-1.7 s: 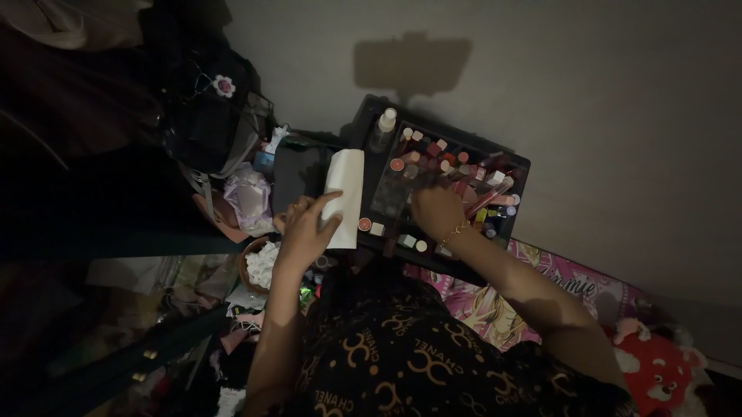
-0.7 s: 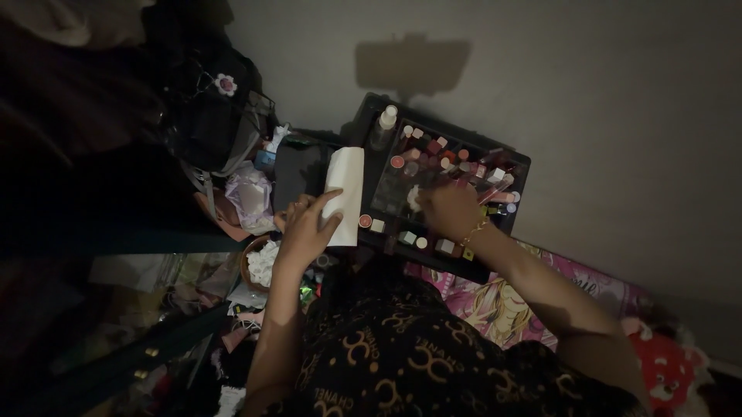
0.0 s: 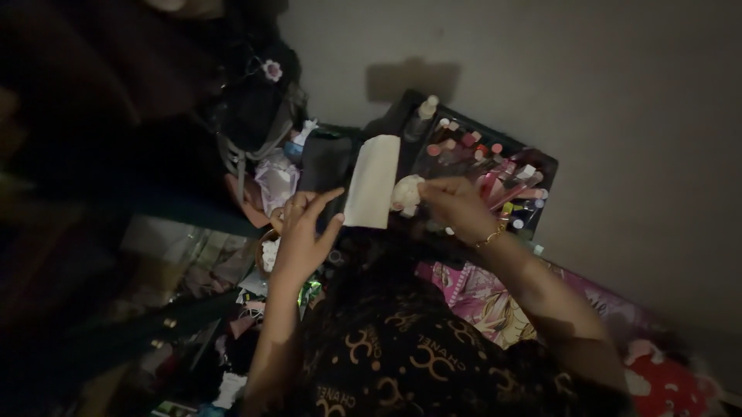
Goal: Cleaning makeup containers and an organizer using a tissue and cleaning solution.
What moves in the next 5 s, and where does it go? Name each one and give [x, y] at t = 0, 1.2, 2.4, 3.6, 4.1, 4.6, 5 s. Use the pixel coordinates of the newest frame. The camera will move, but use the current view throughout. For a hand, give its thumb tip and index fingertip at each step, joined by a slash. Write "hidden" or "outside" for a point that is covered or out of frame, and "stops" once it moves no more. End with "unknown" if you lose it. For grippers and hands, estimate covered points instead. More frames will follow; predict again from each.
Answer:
crumpled white tissue: [407, 193] [243, 258] hidden hidden hidden hidden hidden
stack of folded white tissues: [373, 182] [373, 182] [373, 182] [361, 202] [347, 214] [372, 215] [384, 222]
left hand: [342, 216]/[340, 192] [156, 329]/[146, 309] [205, 281]/[205, 257] [339, 208]/[336, 214] [322, 214]/[326, 214] [341, 250]/[342, 223] [355, 237]/[354, 216]
right hand: [424, 188]/[416, 196] [248, 249]/[252, 253] [257, 262]/[267, 263] [371, 271]/[374, 270] [368, 275]/[373, 271] [382, 251]/[388, 231] [390, 247]/[395, 219]

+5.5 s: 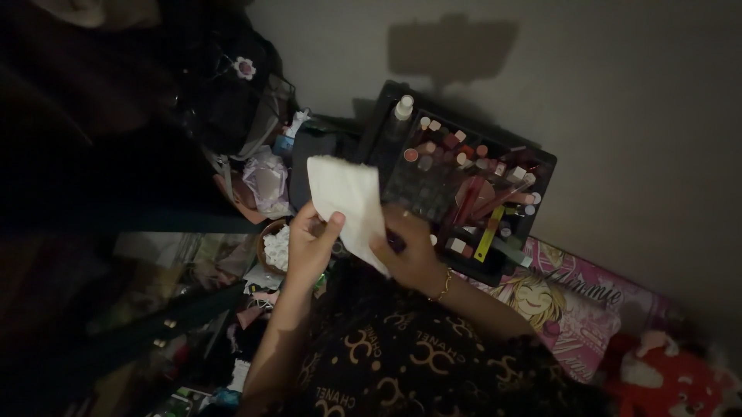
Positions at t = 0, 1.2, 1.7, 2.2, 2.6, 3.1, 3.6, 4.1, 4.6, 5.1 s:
stack of folded white tissues: [349, 210] [377, 224] [376, 227] [372, 230] [376, 233] [355, 208] [313, 180] [357, 181] stops
white tissue sheet: hidden [390, 198] [392, 195] [388, 195] [389, 189] [434, 165] [510, 178] [507, 167] [497, 173] [433, 207]
left hand: [339, 214]/[343, 199] [349, 193]/[348, 183] [359, 210]/[347, 186] [364, 198]/[359, 198] [381, 228]/[363, 221] [345, 214]/[346, 199] [295, 192]/[291, 190] [363, 197]/[354, 193] [362, 204]/[365, 193] [365, 200]/[370, 188]
right hand: [373, 234]/[366, 213] [411, 186]/[419, 174] [419, 171]/[421, 166] [409, 171]/[406, 172] [419, 162]/[408, 160] [497, 159]/[478, 153] [574, 176]/[558, 157] [533, 172]/[569, 136] [524, 179]/[510, 168] [457, 205]/[445, 186]

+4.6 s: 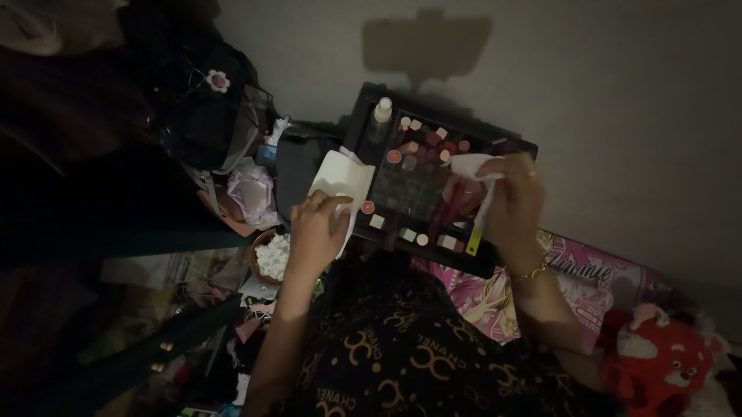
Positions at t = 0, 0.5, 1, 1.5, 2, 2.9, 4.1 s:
white tissue sheet: [475, 171] [417, 209] [401, 192] [403, 187] [398, 184] [398, 180] hidden
left hand: [346, 212]/[349, 200] [348, 207]/[352, 194] [350, 206]/[353, 193] [344, 208]/[347, 196] [346, 209]/[349, 199] [341, 211]/[340, 210] [337, 210]/[336, 210]
right hand: [503, 176]/[488, 167] [440, 205]/[427, 187] [411, 203]/[401, 185] [413, 198]/[401, 183] [413, 199]/[408, 194] [405, 200]/[391, 187] [405, 193]/[399, 183]

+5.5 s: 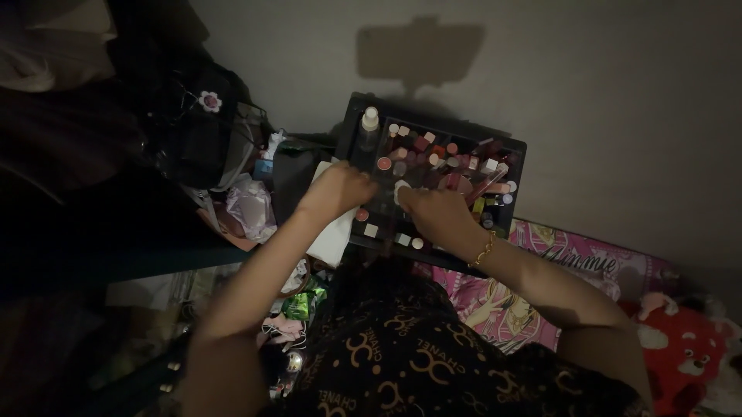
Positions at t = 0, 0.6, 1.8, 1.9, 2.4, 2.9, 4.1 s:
white tissue sheet: [401, 190] [378, 183] [372, 188] [370, 188] [371, 186] [374, 179] [390, 194]
left hand: [360, 190]/[361, 192] [331, 195]/[330, 189] [322, 206]/[322, 201] [322, 206]/[322, 202] [322, 207]/[323, 202] [320, 208]/[321, 203] [323, 219]/[323, 212]
right hand: [410, 203]/[411, 204] [383, 197]/[377, 187] [379, 187]/[370, 172] [377, 186]/[367, 171] [375, 186]/[366, 170] [384, 186]/[372, 169] [401, 203]/[410, 194]

